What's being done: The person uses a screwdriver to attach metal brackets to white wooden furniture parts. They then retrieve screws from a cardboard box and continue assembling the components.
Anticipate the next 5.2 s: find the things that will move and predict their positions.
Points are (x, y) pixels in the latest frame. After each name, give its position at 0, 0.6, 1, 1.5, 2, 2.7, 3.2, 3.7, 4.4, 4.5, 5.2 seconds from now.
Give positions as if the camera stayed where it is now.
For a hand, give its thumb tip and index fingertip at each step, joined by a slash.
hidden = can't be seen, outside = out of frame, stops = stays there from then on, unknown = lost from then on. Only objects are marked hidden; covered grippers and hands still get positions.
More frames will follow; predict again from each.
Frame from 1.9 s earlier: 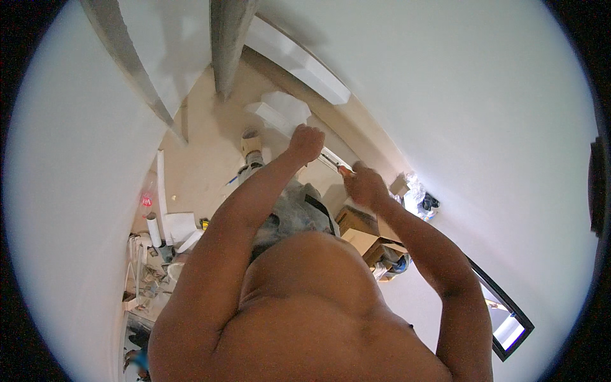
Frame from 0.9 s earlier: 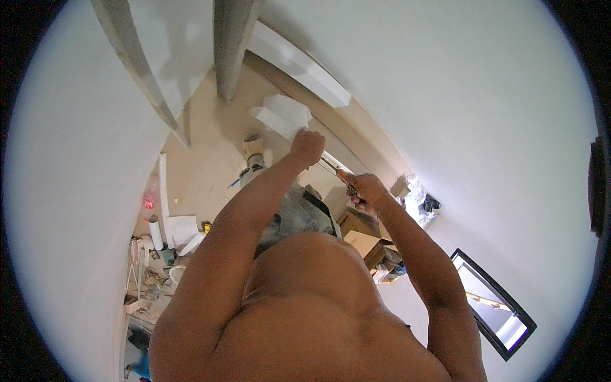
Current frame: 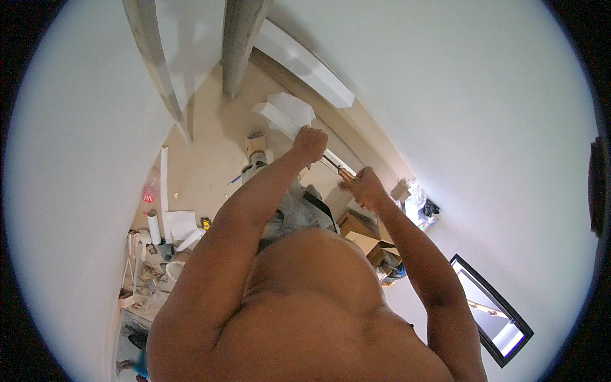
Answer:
orange and black screwdriver: (346, 174) (341, 171) (342, 167) (344, 171) (345, 168) (345, 169) (342, 168) (340, 169) (340, 167) (339, 166) (373, 201)
right hand: (349, 180)/(358, 176) (344, 177)/(354, 172) (346, 178)/(350, 168) (351, 182)/(350, 171) (347, 175)/(354, 170) (347, 173)/(355, 175) (342, 168)/(354, 182) (344, 179)/(352, 183) (342, 167)/(351, 168) (342, 168)/(350, 165) (373, 209)/(382, 206)

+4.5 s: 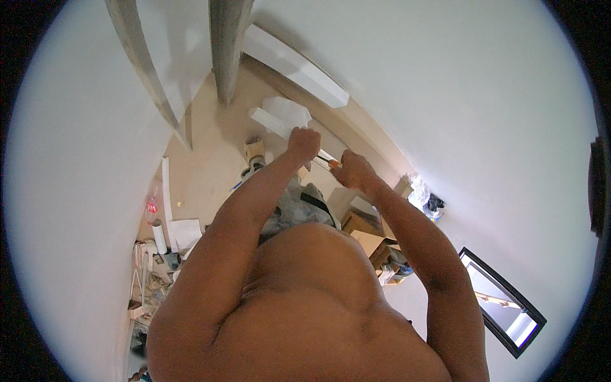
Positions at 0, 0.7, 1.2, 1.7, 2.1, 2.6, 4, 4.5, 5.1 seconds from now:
orange and black screwdriver: (334, 163) (371, 196) (368, 207) (366, 208) (368, 204) (364, 192) (357, 183) (355, 181) (354, 178)
left hand: (314, 143)/(312, 143) (310, 141)/(305, 135) (302, 168)/(301, 166) (321, 179)/(322, 178) (329, 177)/(331, 176) (323, 167)/(330, 166) (319, 161)/(324, 159) (319, 161)/(324, 159) (320, 167)/(312, 161)
right hand: (337, 165)/(345, 162) (371, 204)/(381, 200) (374, 216)/(374, 211) (372, 221)/(372, 210) (375, 216)/(375, 206) (372, 206)/(374, 192) (363, 197)/(364, 179) unknown

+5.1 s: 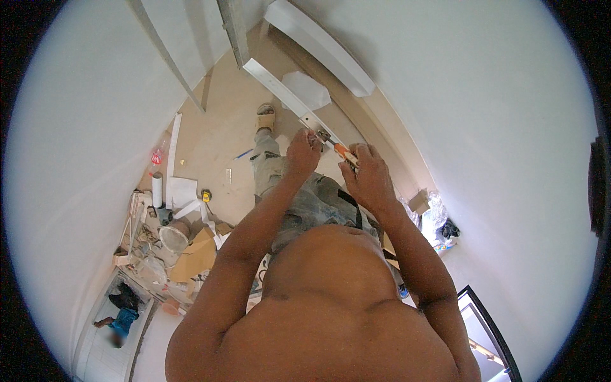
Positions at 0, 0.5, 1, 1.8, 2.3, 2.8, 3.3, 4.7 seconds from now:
orange and black screwdriver: (342, 151) (334, 144) (333, 145) (333, 143) (331, 137) (333, 140) (330, 135) (346, 159)
left hand: (316, 141)/(310, 134) (321, 137)/(318, 129) (321, 137)/(318, 130) (327, 142)/(324, 131) (325, 140)/(324, 131) (326, 141)/(325, 133) (329, 141)/(324, 134) (324, 148)/(325, 142)
right hand: (345, 165)/(354, 150) (335, 159)/(344, 143) (335, 159)/(344, 144) (332, 155)/(342, 142) (322, 146)/(352, 99) (321, 140)/(348, 84) (330, 159)/(333, 145) (349, 113)/(380, 93)

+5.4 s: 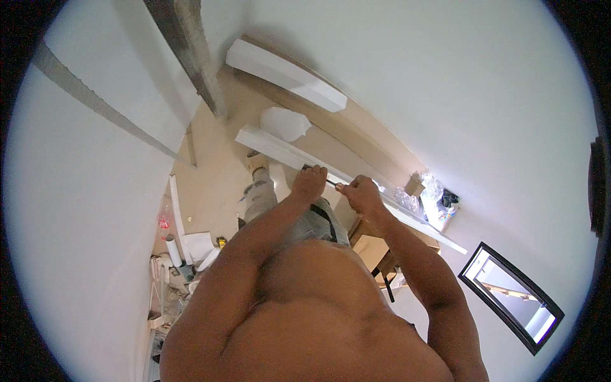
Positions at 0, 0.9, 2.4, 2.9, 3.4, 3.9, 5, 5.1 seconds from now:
left hand: (322, 178)/(320, 175) (318, 180)/(320, 172) (310, 181)/(306, 162) (310, 177)/(305, 157) (312, 177)/(307, 157) (321, 181)/(320, 173) stops
right hand: (336, 188)/(349, 190) (338, 200)/(348, 195) (347, 195)/(352, 191) (341, 198)/(347, 188) (344, 191)/(351, 185) (340, 187)/(339, 193) (339, 197)/(347, 188) (339, 201)/(348, 193)

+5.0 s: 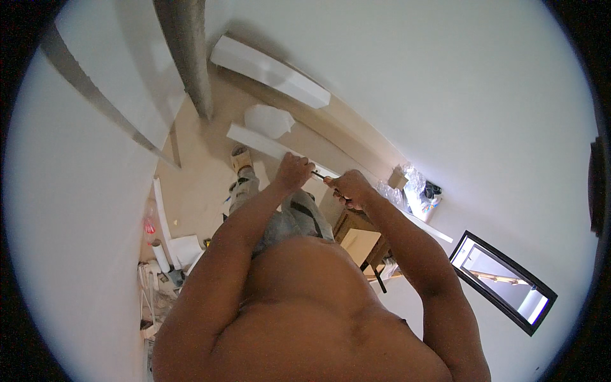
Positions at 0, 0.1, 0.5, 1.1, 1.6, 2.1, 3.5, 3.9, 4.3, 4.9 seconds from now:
orange and black screwdriver: (329, 181) (329, 182) (324, 183) (318, 180) (312, 177) (324, 182) stops
left hand: (310, 174)/(308, 169) (309, 175)/(308, 170) (301, 174)/(300, 170) (299, 173)/(300, 166) (304, 176)/(300, 171) (306, 177)/(304, 172) (296, 167)/(287, 153) (298, 167)/(288, 153) (298, 165)/(289, 151) (304, 169)/(291, 152)
right hand: (329, 191)/(337, 181) (330, 194)/(338, 186) (324, 192)/(331, 184) (309, 189)/(308, 183) (315, 192)/(317, 192) (318, 196)/(321, 191) (329, 187)/(333, 187) (331, 179)/(336, 188) (333, 193)/(337, 182) (328, 183)/(338, 180)

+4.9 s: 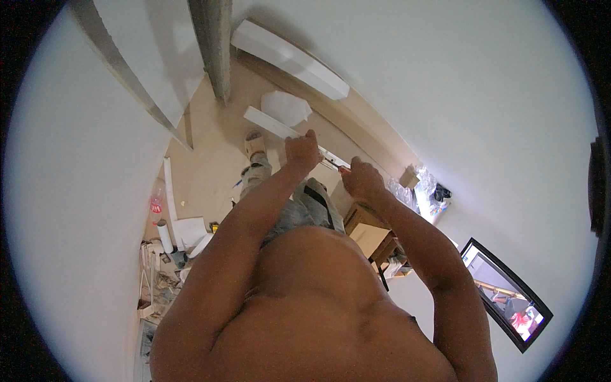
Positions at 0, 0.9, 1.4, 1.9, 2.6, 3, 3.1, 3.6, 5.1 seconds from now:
orange and black screwdriver: (344, 170) (385, 188) (362, 195) (362, 194) (356, 178) (353, 176) (352, 176) (352, 177) (335, 167)
left hand: (320, 157)/(308, 139) (300, 135)/(293, 130) (316, 162)/(320, 165) (317, 167)/(322, 168) (314, 152)/(322, 151) (315, 152)/(322, 150) (314, 151)/(321, 150) (312, 150)/(320, 150) (323, 155)/(320, 147)
right hand: (344, 173)/(355, 170) (387, 190)/(392, 191) (368, 202)/(371, 194) (367, 204)/(369, 192) (365, 192)/(365, 177) (363, 190)/(362, 175) (362, 191)/(361, 175) (361, 191)/(360, 175) (333, 177)/(339, 157)

